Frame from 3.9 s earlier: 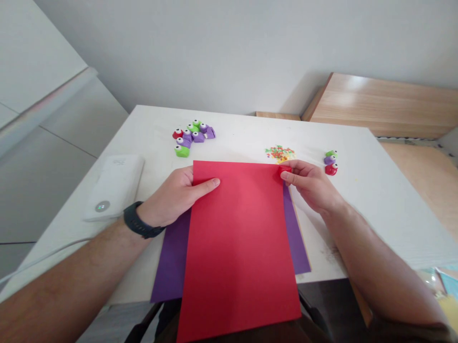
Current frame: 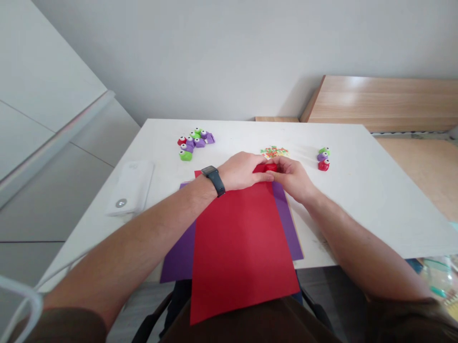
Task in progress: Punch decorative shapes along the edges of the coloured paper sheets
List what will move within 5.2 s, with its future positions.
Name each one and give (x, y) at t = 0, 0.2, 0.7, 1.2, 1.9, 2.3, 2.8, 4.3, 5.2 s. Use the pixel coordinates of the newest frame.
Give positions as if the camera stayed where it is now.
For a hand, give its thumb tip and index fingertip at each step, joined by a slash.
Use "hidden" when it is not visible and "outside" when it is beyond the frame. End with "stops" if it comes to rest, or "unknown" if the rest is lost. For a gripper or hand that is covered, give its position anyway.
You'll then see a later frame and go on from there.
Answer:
red craft punch: (270, 169) (271, 168) (271, 169) (273, 168) (272, 168) (272, 168) (272, 168) (272, 166) (282, 173)
left hand: (274, 177)/(270, 170) (273, 177)/(266, 171) (272, 177)/(267, 171) (235, 174)/(229, 163) (220, 174)/(218, 177) (219, 174)/(219, 178) (219, 175)/(219, 179) (218, 175)/(217, 179) (217, 171)/(217, 174)
right hand: (264, 175)/(265, 168) (264, 175)/(265, 168) (264, 175)/(264, 168) (266, 174)/(268, 167) (266, 172)/(268, 165) (267, 172)/(267, 164) (267, 172)/(268, 162) (273, 164)/(270, 162) (274, 163)/(277, 170)

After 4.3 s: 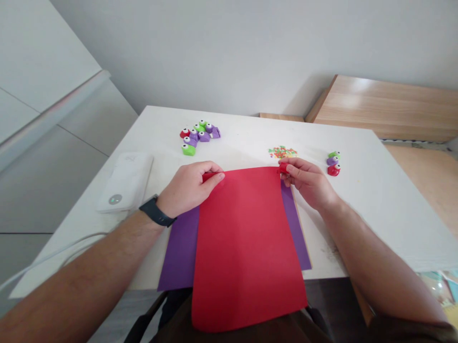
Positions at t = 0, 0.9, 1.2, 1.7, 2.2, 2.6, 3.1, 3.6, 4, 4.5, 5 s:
red craft punch: (284, 168) (295, 177) (296, 182) (300, 178) (286, 189) (288, 190) (285, 192) (284, 192) (291, 179) (304, 166) (291, 186)
left hand: (225, 174)/(223, 178) (224, 170)/(224, 172) (225, 171)/(226, 172) (228, 173)/(230, 170) (261, 196)/(265, 194) (261, 198)/(263, 200) (261, 200)/(263, 203) (262, 201)/(264, 204) (261, 200)/(264, 202) (257, 195)/(263, 195) (252, 187)/(257, 174)
right hand: (286, 166)/(282, 164) (287, 166)/(290, 173) (285, 169)/(287, 176) (281, 177)/(282, 183) (268, 187)/(268, 194) (268, 196)/(270, 199) (267, 197)/(268, 201) (267, 197)/(268, 203) (274, 180)/(275, 185) (292, 161)/(290, 161) (270, 190)/(272, 187)

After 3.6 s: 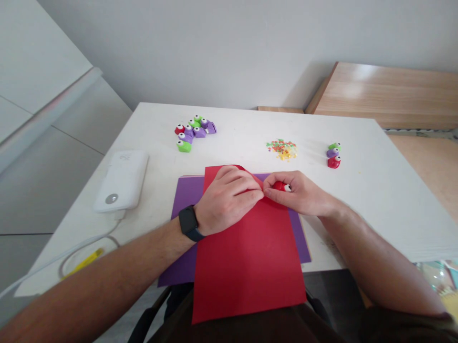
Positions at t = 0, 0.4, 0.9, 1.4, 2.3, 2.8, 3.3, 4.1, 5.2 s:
red craft punch: (282, 187) (288, 173) (303, 159) (289, 180) (293, 170) (295, 166) (294, 166) (282, 168) (278, 168)
left hand: (259, 196)/(262, 199) (258, 195)/(261, 197) (253, 190)/(260, 191) (249, 182)/(253, 169) (222, 166)/(223, 168) stops
right hand: (264, 192)/(266, 198) (272, 174)/(272, 179) (290, 155)/(288, 155) (267, 185)/(270, 181) (276, 169)/(276, 173) (279, 164)/(281, 170) (290, 158)/(286, 158) (277, 170)/(276, 164) (278, 172)/(275, 165)

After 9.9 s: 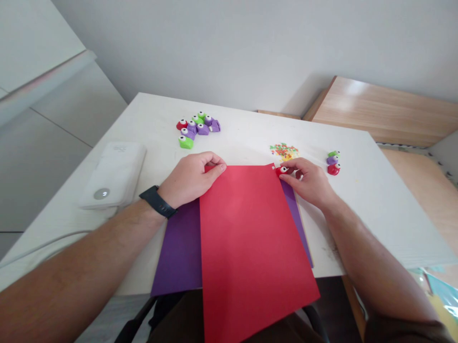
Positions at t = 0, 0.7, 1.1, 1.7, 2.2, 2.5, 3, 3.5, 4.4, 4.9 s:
purple-topped stack of paper sheets: (233, 227) (233, 227) (233, 227) (233, 213) stops
left hand: (227, 165)/(225, 170) (228, 169)/(226, 173) (230, 174)/(228, 179) (229, 166)/(226, 171) stops

